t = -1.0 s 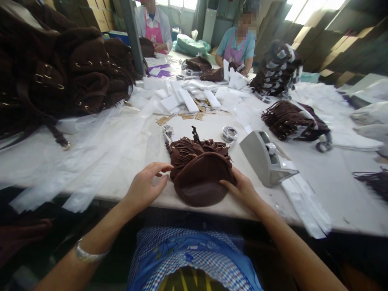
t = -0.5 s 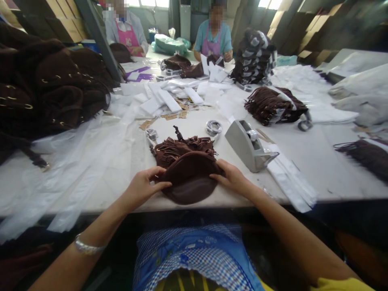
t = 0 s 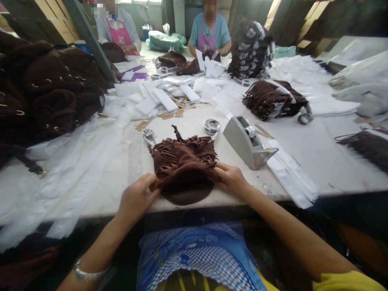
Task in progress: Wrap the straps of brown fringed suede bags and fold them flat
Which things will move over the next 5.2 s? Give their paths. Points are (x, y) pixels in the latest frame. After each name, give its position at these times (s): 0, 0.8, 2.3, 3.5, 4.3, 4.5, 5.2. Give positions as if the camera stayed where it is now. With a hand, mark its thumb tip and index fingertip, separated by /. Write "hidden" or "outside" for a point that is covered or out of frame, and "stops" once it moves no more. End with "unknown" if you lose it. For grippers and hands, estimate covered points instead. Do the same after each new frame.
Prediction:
brown fringed suede bag: (185, 168) (186, 165) (184, 160) (176, 165) (179, 150) (183, 156) (181, 170)
left hand: (159, 186)/(155, 188) (185, 185)/(191, 176) (185, 186)/(192, 179) (148, 197)/(156, 192) (165, 181)/(160, 186) (162, 181)/(159, 186) (139, 197)/(146, 197)
right hand: (210, 178)/(214, 178) (215, 187)/(215, 179) (201, 182)/(195, 180) (170, 167)/(163, 152) unknown

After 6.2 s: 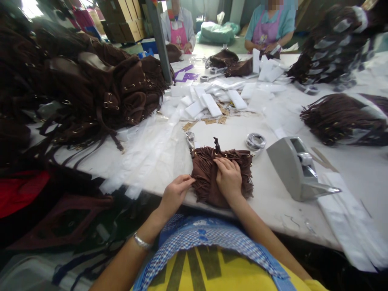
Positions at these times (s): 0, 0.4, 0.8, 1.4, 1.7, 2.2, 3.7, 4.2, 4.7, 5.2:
left hand: (190, 186)/(197, 182) (192, 186)/(196, 181) (192, 189)/(195, 184) (190, 189)/(196, 186) (191, 187)/(196, 180) (191, 189)/(198, 181) (224, 186)/(226, 168) (222, 188)/(227, 170) (226, 188)/(233, 173) (228, 187)/(230, 169)
right hand: (220, 168)/(213, 161) (220, 168)/(213, 161) (220, 168)/(213, 161) (219, 168)/(212, 162) (219, 168)/(212, 162) (220, 168)/(213, 163) (221, 168)/(213, 163) (255, 195)/(249, 182) (251, 195)/(250, 187) (249, 195)/(248, 191)

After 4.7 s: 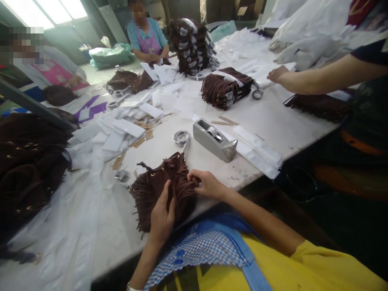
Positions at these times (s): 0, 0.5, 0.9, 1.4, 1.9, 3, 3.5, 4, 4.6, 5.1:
left hand: (175, 199)/(171, 182) (176, 197)/(168, 180) (177, 195)/(169, 179) (175, 193)/(167, 178) (177, 193)/(169, 178) (177, 193)/(173, 178) (186, 207)/(176, 183) (178, 202)/(182, 187) (178, 204)/(181, 188) (184, 208)/(190, 193)
right hand: (196, 187)/(190, 183) (194, 189)/(190, 188) (201, 188)/(198, 183) (192, 188)/(192, 184) (195, 188)/(195, 184) (194, 188)/(191, 183) (203, 193)/(200, 192) (201, 191)/(199, 183) (202, 192)/(201, 197) (204, 192)/(198, 186)

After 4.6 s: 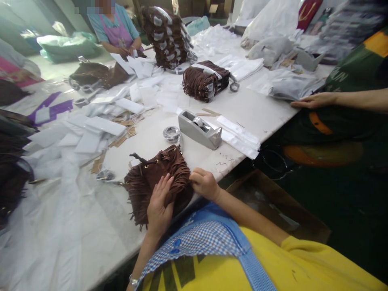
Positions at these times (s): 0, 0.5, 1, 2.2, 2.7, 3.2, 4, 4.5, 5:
brown fringed suede bag: (159, 184) (159, 185) (157, 185) (159, 191) (153, 188) (164, 182) (170, 181) (171, 183) (170, 179)
left hand: (172, 195)/(173, 178) (178, 198)/(183, 182) (174, 187)/(172, 174) (176, 197)/(170, 181) (173, 204)/(175, 196) (156, 151)/(160, 149) (179, 148)/(173, 149) unknown
right hand: (194, 179)/(194, 185) (196, 180)/(189, 175) (189, 170)/(183, 166) (182, 181)/(172, 176) (104, 184)/(112, 196) (115, 228)/(125, 219) (116, 246)/(130, 229) (117, 244)/(130, 229) (118, 240)/(130, 226)

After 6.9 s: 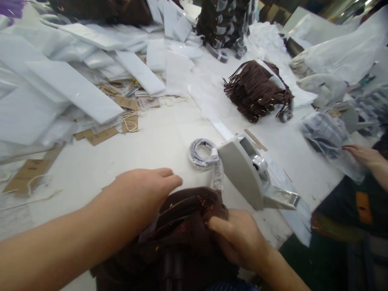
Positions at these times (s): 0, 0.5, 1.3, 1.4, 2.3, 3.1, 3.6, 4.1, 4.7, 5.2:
brown fringed suede bag: (173, 247) (167, 251) (167, 258) (169, 257) (169, 259) (172, 266) (176, 265) (185, 266) (187, 272) (184, 253)
left hand: (176, 197)/(180, 198) (213, 206)/(209, 204) (183, 199)/(176, 203) (181, 202)/(176, 204) (204, 204)/(205, 214) (176, 222)/(175, 234) (151, 208)/(156, 208) (125, 224)/(131, 230) (111, 267)/(129, 251) (103, 225)/(117, 217)
right hand: (217, 229)/(207, 231) (215, 238)/(211, 242) (229, 238)/(222, 243) (226, 233)/(223, 241) (227, 212)/(216, 197) (226, 204)/(218, 203) (225, 210)/(216, 208) (229, 215)/(220, 209) (239, 218)/(222, 210) (221, 206)/(213, 192)

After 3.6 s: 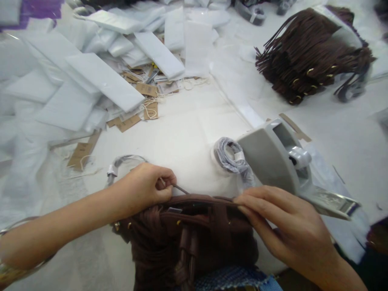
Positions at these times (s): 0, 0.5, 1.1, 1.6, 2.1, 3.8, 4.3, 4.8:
brown fringed suede bag: (193, 242) (201, 245) (203, 250) (200, 235) (193, 233) (194, 247) (190, 203) (190, 203)
left hand: (170, 192)/(174, 192) (147, 203)/(152, 209) (137, 236)/(152, 225) (129, 201)/(141, 196) unknown
right hand: (247, 206)/(236, 202) (251, 212)/(241, 203) (263, 217)/(243, 205) (242, 200)/(234, 185) (210, 185)/(220, 194) (220, 251)/(200, 238) (226, 72)/(228, 63) outside/(237, 24)

